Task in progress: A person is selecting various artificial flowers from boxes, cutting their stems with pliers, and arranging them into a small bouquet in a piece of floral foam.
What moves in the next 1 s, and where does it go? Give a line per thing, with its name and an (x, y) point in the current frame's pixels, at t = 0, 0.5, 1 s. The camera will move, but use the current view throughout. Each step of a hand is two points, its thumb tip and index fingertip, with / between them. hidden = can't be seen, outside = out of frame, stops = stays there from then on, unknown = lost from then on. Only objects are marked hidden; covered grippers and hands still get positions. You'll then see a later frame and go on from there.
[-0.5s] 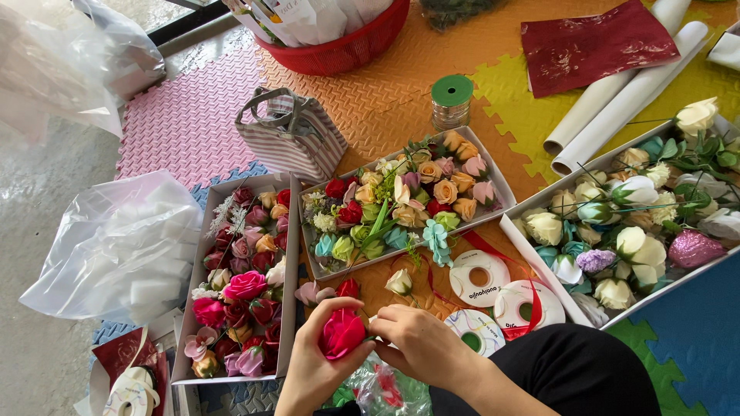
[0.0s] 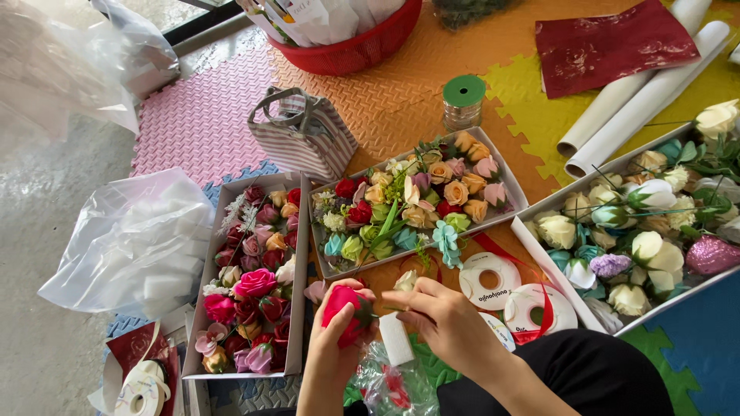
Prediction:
right hand: (404, 319)/(384, 297) (404, 328)/(383, 313) (406, 331)/(383, 318)

